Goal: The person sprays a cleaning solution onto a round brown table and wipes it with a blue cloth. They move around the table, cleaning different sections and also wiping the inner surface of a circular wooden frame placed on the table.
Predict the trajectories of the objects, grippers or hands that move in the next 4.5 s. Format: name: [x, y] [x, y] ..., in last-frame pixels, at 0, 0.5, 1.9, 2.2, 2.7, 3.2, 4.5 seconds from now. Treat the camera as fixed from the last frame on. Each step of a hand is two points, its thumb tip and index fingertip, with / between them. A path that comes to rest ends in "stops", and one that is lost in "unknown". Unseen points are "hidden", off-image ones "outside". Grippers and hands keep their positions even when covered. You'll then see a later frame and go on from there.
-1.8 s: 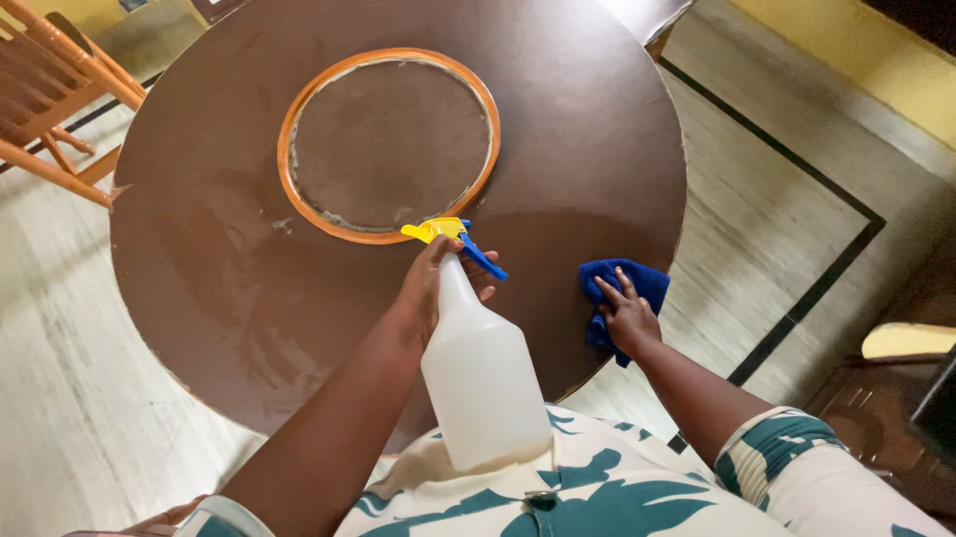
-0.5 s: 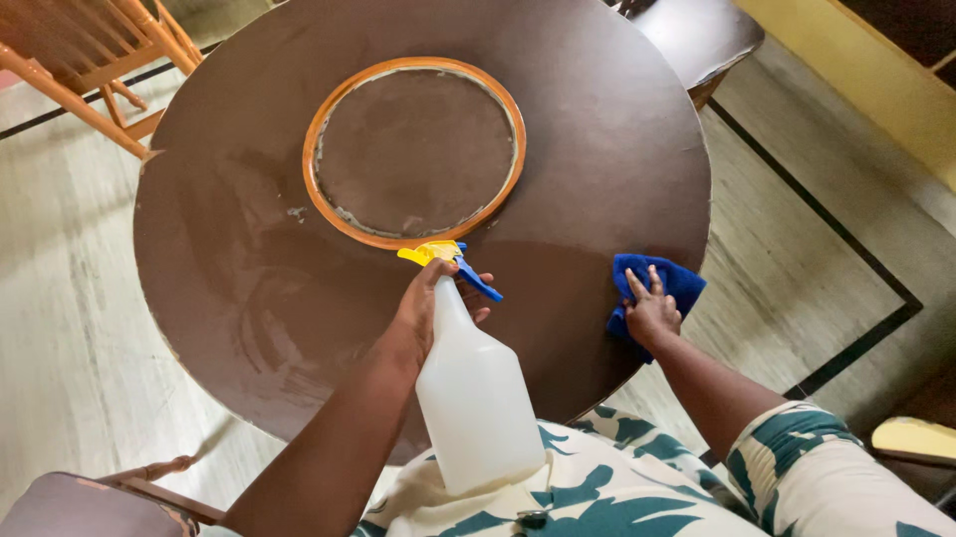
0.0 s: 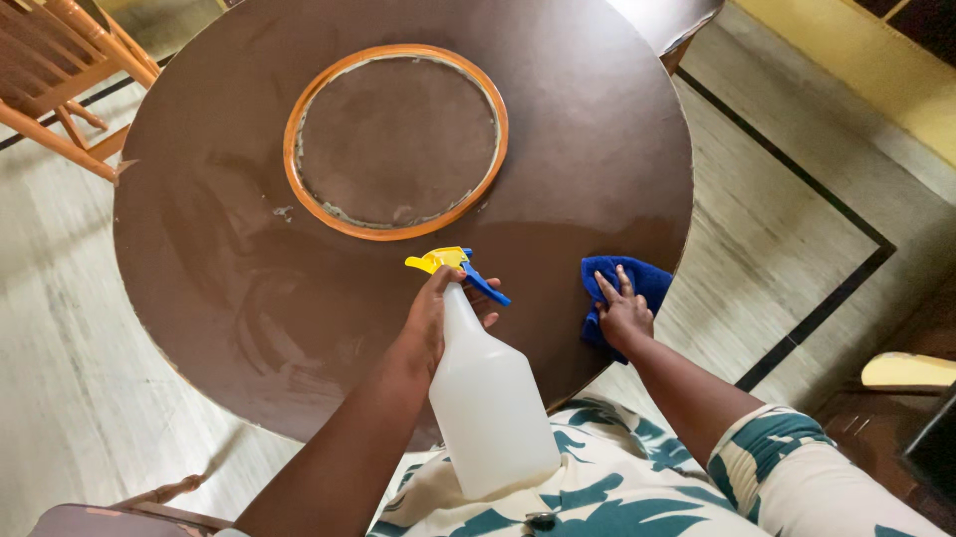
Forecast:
white spray bottle with yellow and blue nozzle: [485, 394] [525, 353] [591, 297] [587, 304] [580, 305] [575, 304] [569, 305]
blue cloth: [624, 298] [632, 270] [661, 172] [661, 172] [619, 207] [601, 223] [569, 217]
left hand: [459, 273]/[471, 274] [486, 238]/[497, 241] [539, 203]/[541, 207] [534, 209]/[534, 211] [524, 212]/[520, 204] [516, 212]/[519, 210] [505, 222]/[506, 220]
right hand: [598, 306]/[597, 273] [607, 277]/[609, 246] [639, 177]/[632, 147] [640, 177]/[633, 148] [608, 230]/[586, 204] [603, 247]/[576, 229] [563, 239]/[538, 220]

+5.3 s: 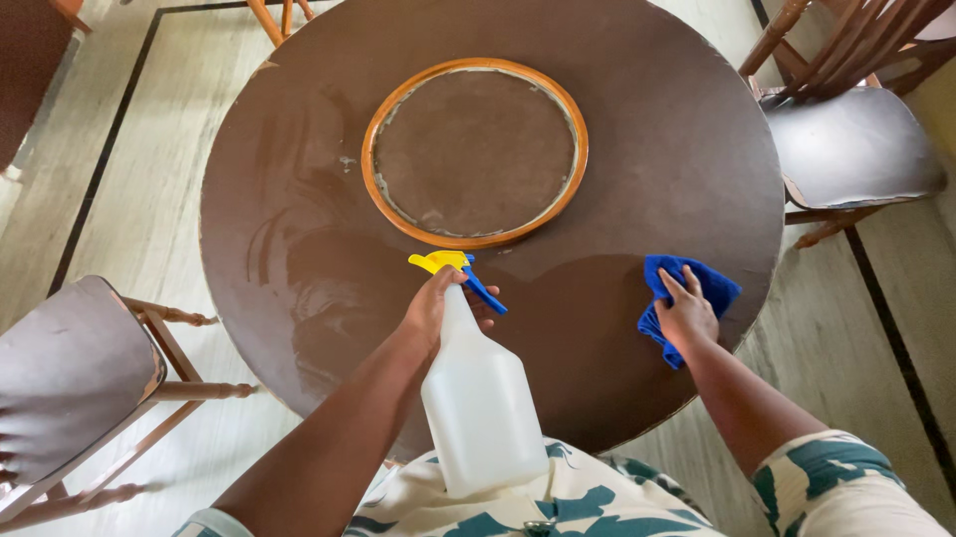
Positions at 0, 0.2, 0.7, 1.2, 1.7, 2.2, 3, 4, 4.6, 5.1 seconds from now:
white spray bottle with yellow and blue nozzle: [476, 389] [479, 387] [479, 394] [477, 393] [474, 394] [474, 389] [491, 391] [482, 406] [501, 397] [494, 394]
blue cloth: [686, 301] [723, 316] [678, 295] [535, 289] [527, 279] [635, 257] [723, 319] [720, 335] [656, 365] [717, 328]
left hand: [461, 275]/[471, 273] [466, 275]/[474, 274] [465, 280]/[474, 279] [459, 283]/[471, 282] [458, 287]/[468, 283] [459, 280]/[467, 281] [488, 278]/[497, 276] [474, 289]/[482, 282] [494, 281]/[503, 282] [485, 278]/[494, 278]
right hand: [660, 301]/[663, 268] [697, 314]/[704, 283] [651, 292]/[657, 261] [521, 308]/[500, 281] [517, 294]/[495, 269] [615, 259]/[607, 230] [698, 316]/[703, 284] [699, 333]/[695, 302] [647, 373]/[627, 344] [698, 324]/[699, 294]

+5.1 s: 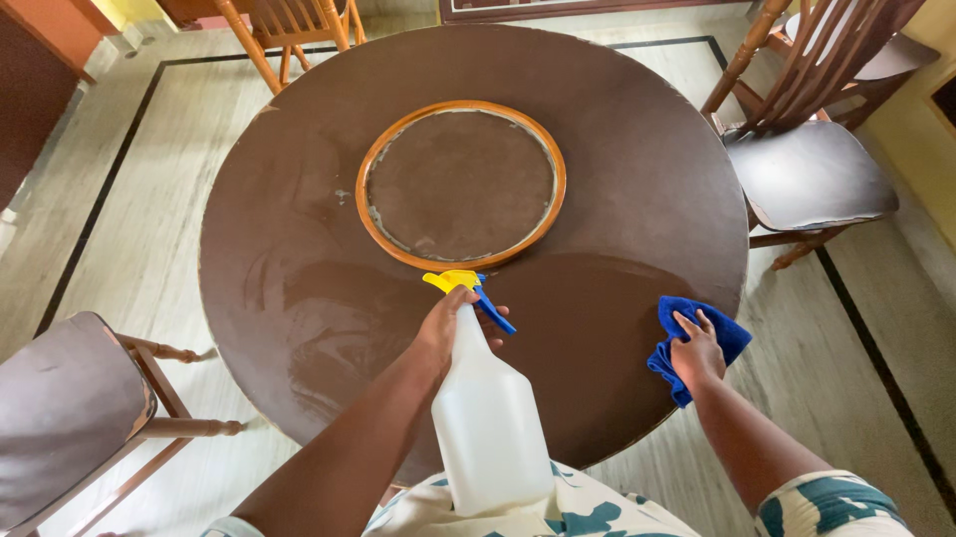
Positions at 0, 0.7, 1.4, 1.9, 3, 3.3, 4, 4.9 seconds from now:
white spray bottle with yellow and blue nozzle: [484, 407] [469, 371] [421, 329] [392, 311] [359, 238] stops
blue cloth: [696, 342] [694, 347] [672, 307] [540, 240] [485, 201] [490, 210] [433, 233] [458, 210]
left hand: [473, 296]/[481, 296] [439, 258]/[451, 259] [415, 243]/[419, 244] [404, 242]/[407, 244] [382, 243]/[380, 236] stops
right hand: [678, 339]/[677, 311] [673, 344]/[672, 315] [663, 303]/[662, 274] [535, 235]/[531, 208] [483, 211]/[473, 182] [473, 227]/[471, 204] [444, 256]/[423, 258] [457, 227]/[438, 218]

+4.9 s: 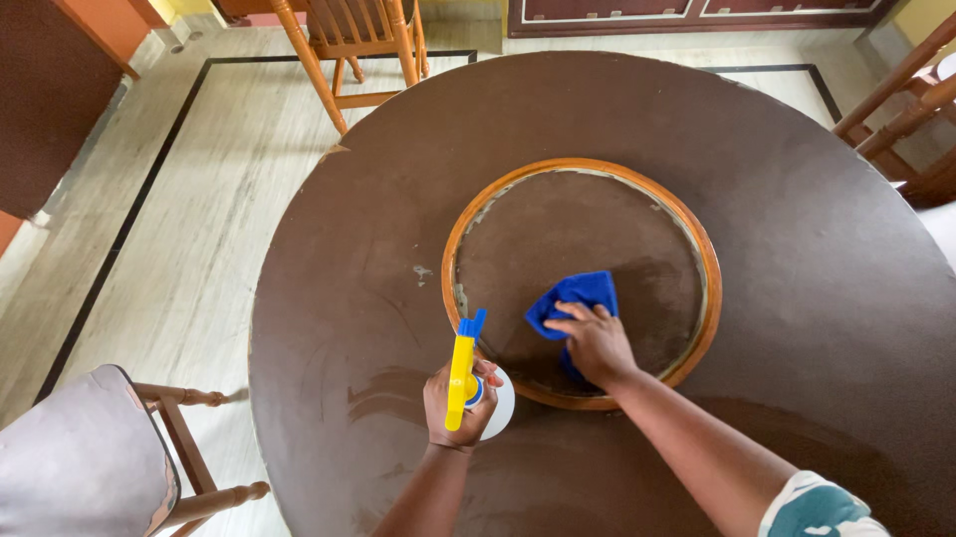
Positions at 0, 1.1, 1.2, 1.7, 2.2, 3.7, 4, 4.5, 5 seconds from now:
white spray bottle with yellow and blue nozzle: [480, 391] [480, 389] [480, 389] [479, 390] [476, 391] [472, 407] [479, 427] stops
blue cloth: [577, 316] [600, 281] [562, 290] [539, 293] [646, 256] [668, 354] [690, 392] [744, 444] [788, 494]
left hand: [485, 378]/[484, 369] [484, 381]/[483, 368] [483, 380]/[482, 365] [484, 382]/[481, 370] [484, 383]/[481, 371] [485, 424]/[416, 410] [661, 478]/[628, 436] [800, 492]/[738, 434] [780, 472]/[748, 462]
right hand: [575, 340]/[548, 323] [587, 294]/[569, 273] [552, 309]/[531, 289] [541, 315]/[515, 302] [632, 263]/[616, 241] [706, 326]/[692, 317] [723, 369]/[709, 362] [797, 439]/[736, 393] [784, 515]/[794, 392]

